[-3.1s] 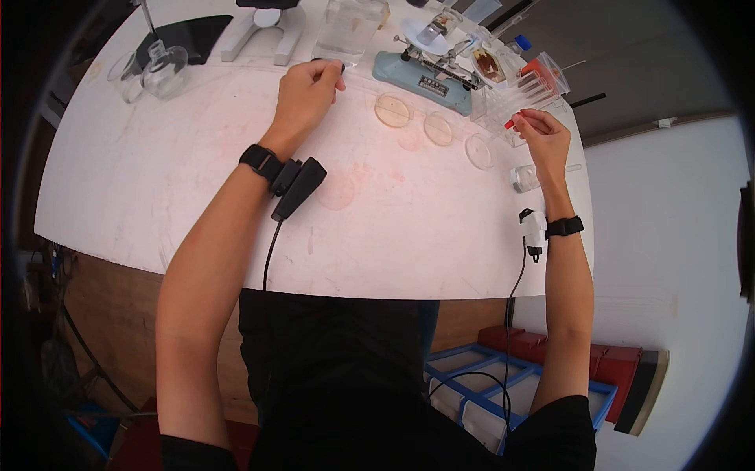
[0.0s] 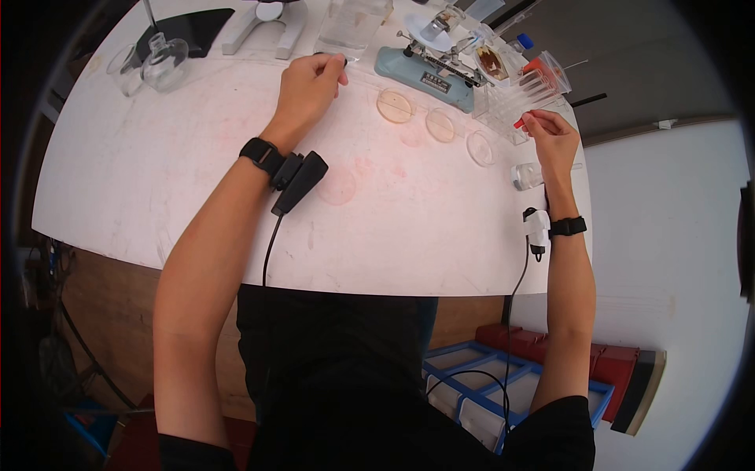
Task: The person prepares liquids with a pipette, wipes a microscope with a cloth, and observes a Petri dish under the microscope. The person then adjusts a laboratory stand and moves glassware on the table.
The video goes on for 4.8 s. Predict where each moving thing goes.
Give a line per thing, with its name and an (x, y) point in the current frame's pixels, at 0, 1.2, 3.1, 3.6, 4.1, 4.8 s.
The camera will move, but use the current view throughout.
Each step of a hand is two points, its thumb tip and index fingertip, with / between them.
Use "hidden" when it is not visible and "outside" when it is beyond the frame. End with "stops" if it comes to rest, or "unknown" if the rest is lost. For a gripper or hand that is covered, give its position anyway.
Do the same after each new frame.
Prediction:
glass dropper with red bulb: (513, 127) (508, 124) (513, 123) (515, 123) (519, 124) (554, 121)
right hand: (526, 117)/(529, 113) (519, 111)/(522, 109) (522, 109)/(526, 108) (525, 109)/(529, 108) (530, 109)/(533, 109) (574, 109)/(576, 108)

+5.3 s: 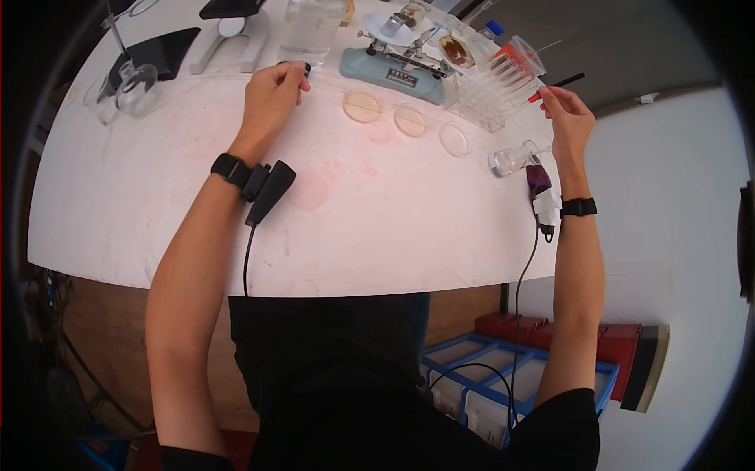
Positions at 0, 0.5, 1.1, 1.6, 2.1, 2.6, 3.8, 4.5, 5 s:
glass dropper with red bulb: (526, 102) (488, 111) (495, 109) (492, 112) (553, 103) (546, 143) (534, 138) (524, 151) (524, 151)
left hand: (303, 64)/(304, 92) (305, 64)/(306, 91) (302, 66)/(302, 93) (301, 66)/(302, 95) (303, 66)/(303, 93) (304, 67)/(305, 93) (308, 68)/(307, 96) (314, 71)/(310, 93) (252, 17)/(252, 17)
right hand: (543, 89)/(545, 89) (500, 98)/(502, 97) (508, 97)/(512, 96) (509, 101)/(511, 100) (582, 97)/(585, 96) (570, 135)/(571, 134) (550, 131)/(552, 127) (471, 130)/(484, 118) (477, 125)/(484, 117)

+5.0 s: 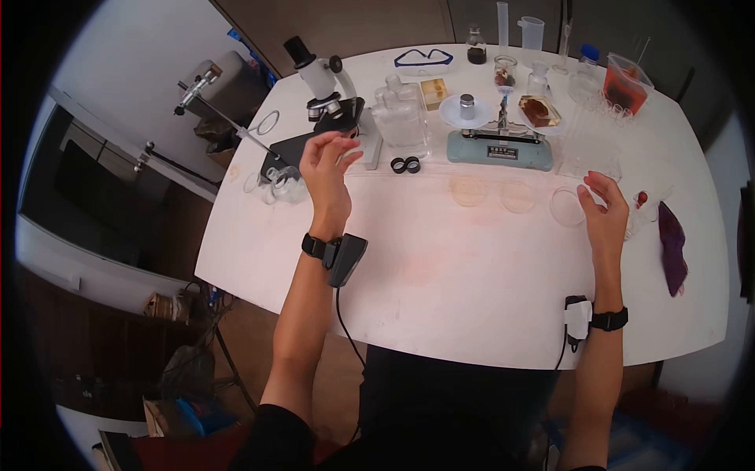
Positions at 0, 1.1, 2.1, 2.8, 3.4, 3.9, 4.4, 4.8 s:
white and black microscope: (334, 107) (334, 108) (310, 184) (481, 267) (488, 263) (487, 277) stops
left hand: (339, 140)/(341, 138) (336, 73)/(326, 61) (306, 141)/(305, 103) (533, 259)/(501, 183) (538, 251)/(499, 175) (454, 236)/(451, 166) (439, 212)/(447, 197) (432, 235)/(436, 226)
right hand: (581, 188)/(589, 174) (587, 188)/(593, 173) (591, 188)/(596, 172) (587, 192)/(593, 175) (582, 192)/(588, 173) (568, 197)/(579, 168) (534, 233)/(531, 190) (508, 235)/(510, 178)

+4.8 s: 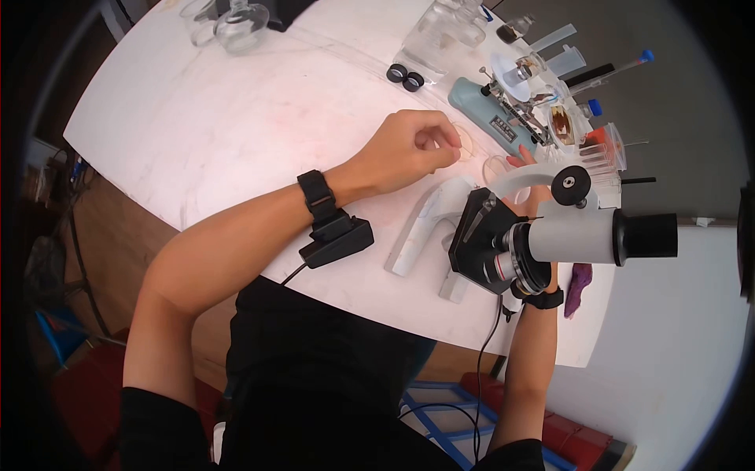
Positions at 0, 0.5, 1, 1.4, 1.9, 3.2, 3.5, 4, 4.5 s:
yellowish Petri dish: (498, 172) (498, 173) (527, 233) (547, 288) (536, 288) (518, 294) (525, 293) (531, 288) (534, 286)
left hand: (449, 157)/(452, 150) (442, 143)/(444, 138) (440, 135)/(446, 131) (476, 197)/(493, 156) (519, 214)/(561, 138) (580, 169)/(575, 149) (557, 156)/(549, 141) (557, 197)/(545, 187) (587, 192)/(582, 186)
right hand: (495, 194)/(522, 149) (496, 190)/(525, 145) (536, 241)/(553, 210) (544, 308)/(592, 237) (536, 314)/(584, 232) (518, 318)/(565, 234) (517, 313)/(577, 235) (515, 310)/(590, 235) (511, 309)/(595, 235)

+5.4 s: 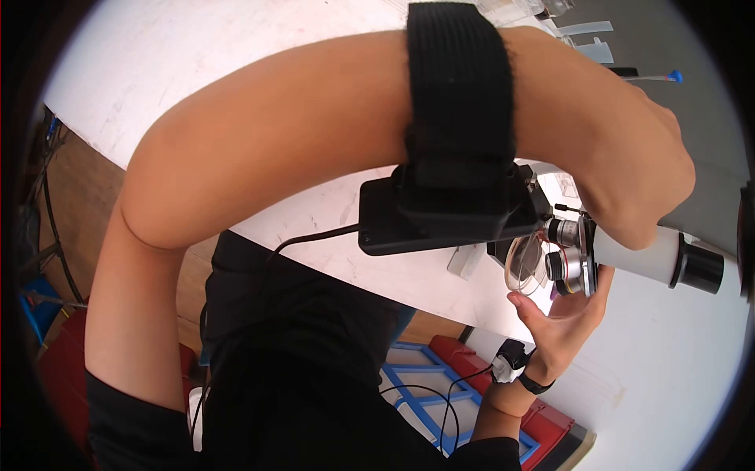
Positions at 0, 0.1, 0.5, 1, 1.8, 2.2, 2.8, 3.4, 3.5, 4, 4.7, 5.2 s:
yellowish Petri dish: (526, 264) (524, 262) (533, 264) (546, 270) (536, 262) (536, 262) (536, 262) (536, 262) (536, 262) (536, 262) (536, 262) hidden
left hand: (625, 201)/(610, 192) (609, 207)/(608, 191) (619, 210)/(631, 184) (655, 253)/(648, 218) (637, 228)/(622, 201) (633, 205)/(619, 185) (583, 229)/(569, 184) (517, 291)/(551, 232) (526, 308)/(562, 252) (568, 301)/(589, 252) (601, 302)/(612, 251) (590, 291)/(613, 255)
right hand: (508, 292)/(596, 232) (505, 292)/(594, 233) (514, 294)/(599, 242) (525, 295)/(601, 257) (588, 297)/(623, 265) (589, 285)/(618, 258) (566, 294)/(592, 239) (566, 289)/(596, 250) (570, 291)/(594, 251) (578, 296)/(604, 250) (575, 292)/(608, 246) (570, 294)/(625, 245)

